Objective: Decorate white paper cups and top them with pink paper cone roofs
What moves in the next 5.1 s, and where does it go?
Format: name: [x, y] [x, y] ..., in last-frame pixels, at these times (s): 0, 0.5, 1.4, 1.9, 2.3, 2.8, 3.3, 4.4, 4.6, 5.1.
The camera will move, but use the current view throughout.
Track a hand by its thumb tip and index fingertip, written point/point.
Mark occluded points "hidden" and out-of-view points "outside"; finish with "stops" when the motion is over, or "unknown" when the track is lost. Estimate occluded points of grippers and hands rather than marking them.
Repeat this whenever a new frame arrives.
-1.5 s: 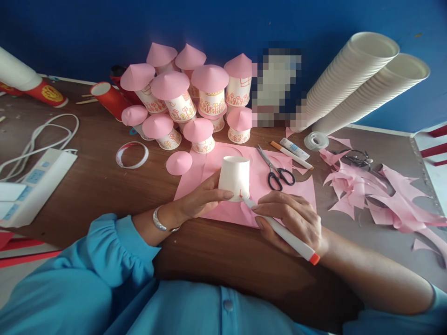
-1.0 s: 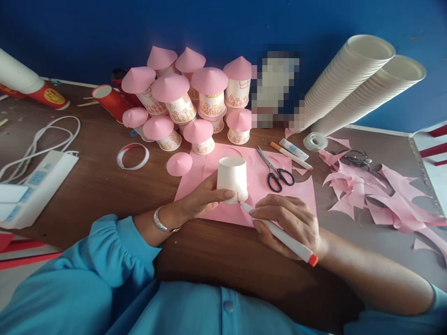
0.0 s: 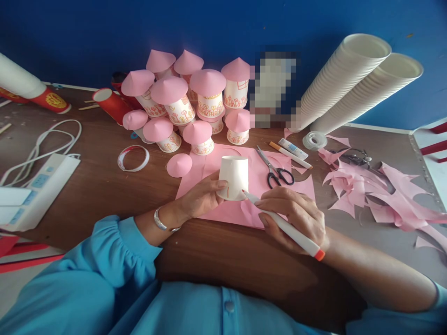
white marker with red tip: [283, 225] [284, 223] [283, 224] [282, 229] [288, 234] [285, 227] [285, 226] [284, 227] [285, 232] [285, 237]
left hand: [228, 181]/[241, 175] [228, 182]/[241, 176] [227, 182]/[240, 179] [226, 183]/[243, 173] [231, 187]/[243, 180] [227, 182]/[243, 177] [226, 183]/[242, 181] [226, 185]/[243, 184] [225, 184]/[242, 183] [226, 183]/[246, 187]
right hand: [264, 210]/[259, 211] [264, 208]/[260, 210] [263, 209]/[258, 210] [263, 212]/[256, 216] [264, 216]/[259, 218] [265, 211]/[260, 213] [264, 210]/[259, 211] [263, 211]/[256, 213] [264, 214]/[256, 218] [263, 218]/[254, 223]

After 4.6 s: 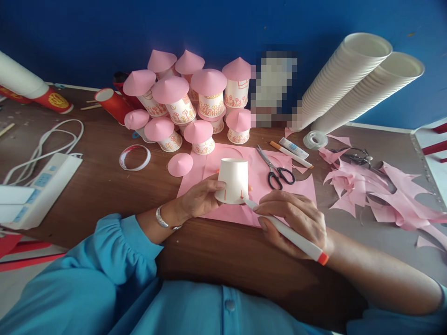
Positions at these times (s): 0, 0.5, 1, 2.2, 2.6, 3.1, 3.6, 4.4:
white marker with red tip: [285, 230] [285, 235] [291, 235] [281, 227] [279, 226] [278, 229] [276, 235] [281, 230]
left hand: [226, 183]/[243, 182] [227, 182]/[247, 186] [226, 179]/[244, 170] [229, 178]/[243, 183] [230, 180]/[242, 183] [230, 178]/[246, 184] [228, 181]/[247, 183] [226, 176]/[246, 176]
right hand: [264, 213]/[256, 217] [263, 217]/[255, 222] [269, 218]/[262, 219] [262, 211]/[256, 213] [262, 212]/[255, 213] [260, 213]/[253, 217] [257, 220]/[249, 223] [263, 214]/[254, 214]

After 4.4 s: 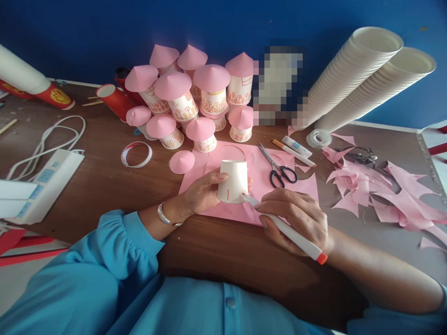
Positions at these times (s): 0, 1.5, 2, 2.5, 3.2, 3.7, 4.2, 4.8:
white marker with red tip: [284, 228] [282, 232] [276, 235] [287, 230] [279, 226] [277, 225] stops
left hand: [228, 174]/[248, 174] [225, 174]/[249, 174] [228, 178]/[247, 180] [225, 168]/[244, 164] [226, 170]/[245, 168] [228, 173]/[247, 172] [229, 174]/[244, 176] [229, 175]/[247, 177]
right hand: [265, 212]/[257, 212] [261, 216]/[254, 219] [257, 218]/[250, 222] [266, 215]/[259, 216] [260, 213]/[254, 212] stops

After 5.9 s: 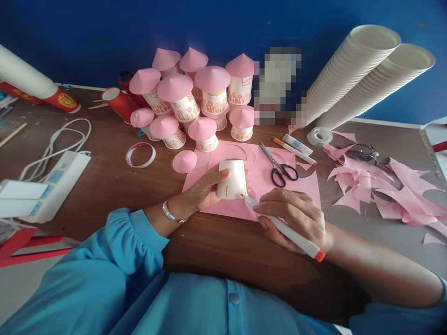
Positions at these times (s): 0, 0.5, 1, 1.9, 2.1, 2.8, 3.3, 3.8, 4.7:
white marker with red tip: [282, 227] [278, 222] [277, 222] [277, 228] [278, 228] [276, 180] [270, 183] [271, 181] [277, 188]
left hand: [229, 168]/[247, 163] [232, 171]/[247, 165] [233, 172]/[248, 167] [233, 173]/[248, 165] [233, 173]/[247, 166] [218, 166]/[240, 160] [215, 162]/[236, 157] [217, 166]/[234, 152] [221, 170]/[236, 153]
right hand: [263, 214]/[256, 213] [260, 209]/[255, 209] [259, 209]/[253, 209] [257, 213]/[251, 217] [258, 214]/[251, 220] [261, 188]/[259, 170] [250, 196]/[255, 171] [251, 193]/[254, 170] [260, 192]/[256, 176]

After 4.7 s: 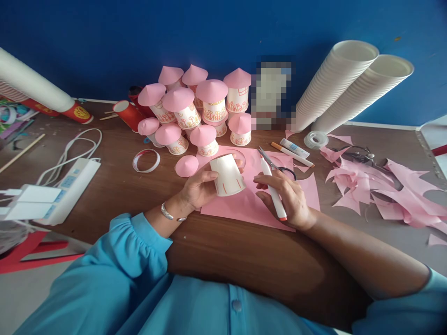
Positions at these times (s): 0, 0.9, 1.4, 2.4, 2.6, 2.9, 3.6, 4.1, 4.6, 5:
white paper cup: [227, 175] [223, 170] [234, 185] stops
white marker with red tip: [273, 189] [267, 176] [263, 171] [259, 176] stops
left hand: [220, 172]/[235, 157] [219, 170]/[227, 151] [232, 203]/[242, 165] [224, 172]/[223, 172] [225, 174]/[223, 175] [225, 175]/[223, 174] [224, 168]/[222, 165] [224, 169]/[222, 166] [224, 171]/[224, 170] [224, 172]/[224, 170]
right hand: [258, 193]/[253, 177] [272, 178]/[253, 170] [269, 177]/[247, 162] [265, 177]/[250, 171] stops

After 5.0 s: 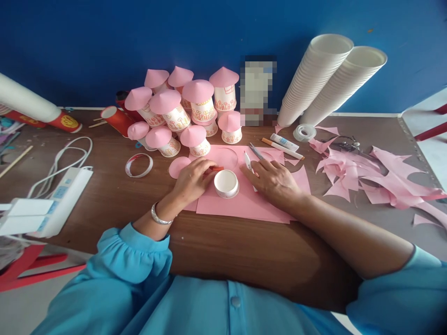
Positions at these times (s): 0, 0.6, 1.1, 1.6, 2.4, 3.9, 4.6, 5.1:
white marker with red tip: [251, 172] [251, 172] [251, 174] [252, 179] [260, 161] [244, 165] stops
red marker cap: [218, 168] [215, 166] [215, 158] [216, 161] [228, 164] stops
white marker with orange cap: [282, 149] [282, 149] [282, 149] [282, 149] [282, 149] [263, 161] [242, 176] [245, 179]
left hand: [217, 171]/[217, 169] [214, 169]/[215, 166] [212, 168]/[215, 165] [216, 160]/[217, 161] [231, 168]/[229, 164] [226, 171]/[224, 146] [228, 174]/[231, 171] [225, 201]/[232, 173]
right hand: [257, 173]/[243, 167] [257, 172]/[242, 166] [257, 173]/[245, 168] [257, 172]/[253, 177] [250, 161]/[250, 164] [261, 159]/[258, 160] [239, 194]/[235, 166] [239, 195]/[236, 175]

